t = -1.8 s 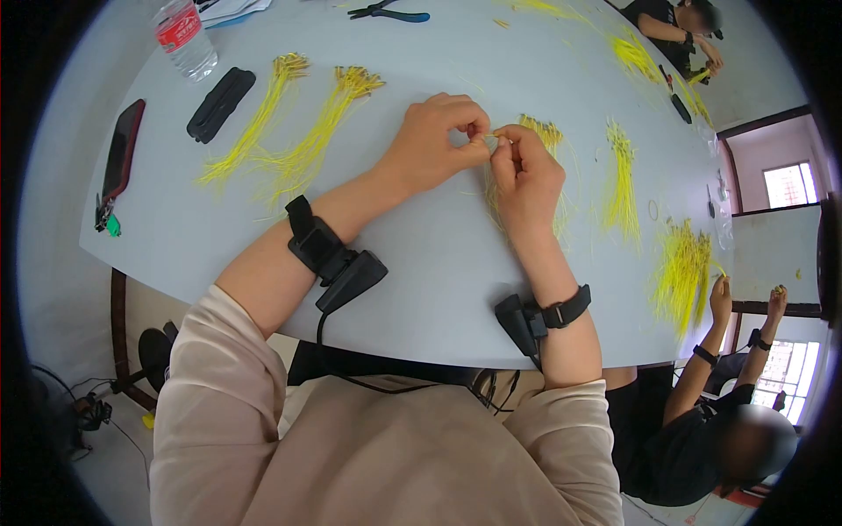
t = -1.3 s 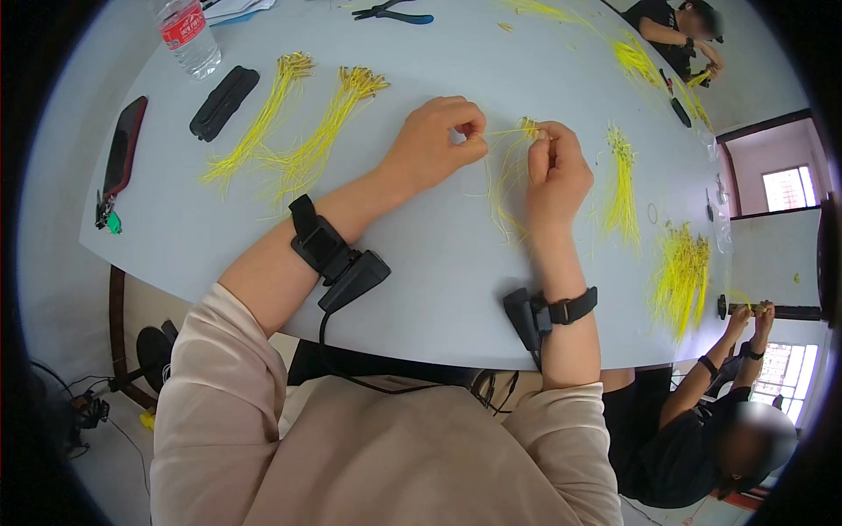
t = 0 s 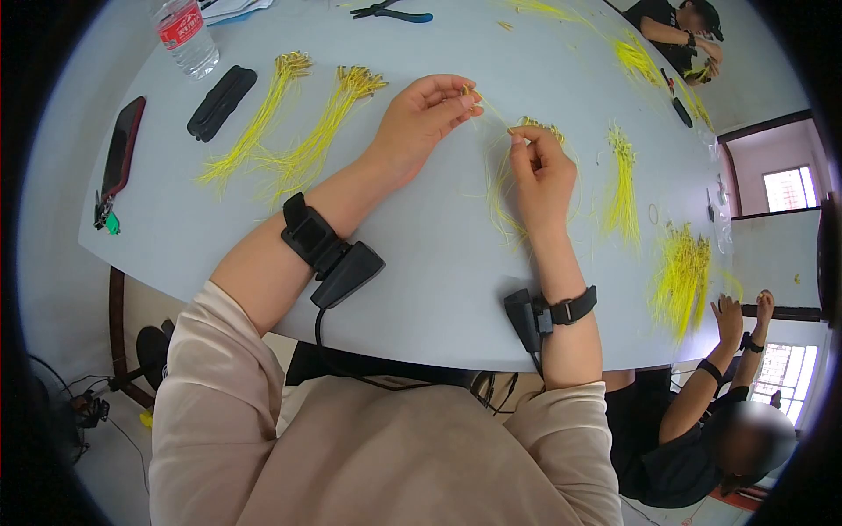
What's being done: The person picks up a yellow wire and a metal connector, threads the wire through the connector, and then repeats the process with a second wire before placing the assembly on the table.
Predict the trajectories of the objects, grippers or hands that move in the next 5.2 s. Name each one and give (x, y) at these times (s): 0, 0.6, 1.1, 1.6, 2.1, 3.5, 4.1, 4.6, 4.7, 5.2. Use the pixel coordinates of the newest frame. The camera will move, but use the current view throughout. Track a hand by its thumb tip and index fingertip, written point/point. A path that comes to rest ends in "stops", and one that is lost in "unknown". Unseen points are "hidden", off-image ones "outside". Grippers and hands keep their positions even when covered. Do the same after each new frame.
yellow wire with metal connector: (491, 168) (489, 171) (489, 174) (491, 178) (494, 185) (492, 185) (490, 184) (495, 197) stops
yellow wire with metal connector: hidden hidden hidden (515, 169) (507, 185) (503, 188) (503, 198) stops
left hand: (466, 100)/(471, 86) (470, 103)/(475, 89) (466, 102)/(466, 97) (479, 114)/(478, 108) (495, 141)/(495, 134) (492, 140)/(494, 137) (489, 143)/(489, 136) (490, 148)/(490, 137) (487, 148)/(486, 138) (484, 146)/(478, 139)
right hand: (519, 142)/(516, 133) (505, 153)/(490, 130) (537, 132)/(542, 115) (529, 136)/(533, 130) (510, 139)/(514, 137) (507, 138)/(505, 135) (507, 140)/(504, 141) (496, 149)/(496, 145) (495, 149)/(497, 145) (492, 154)/(490, 150)

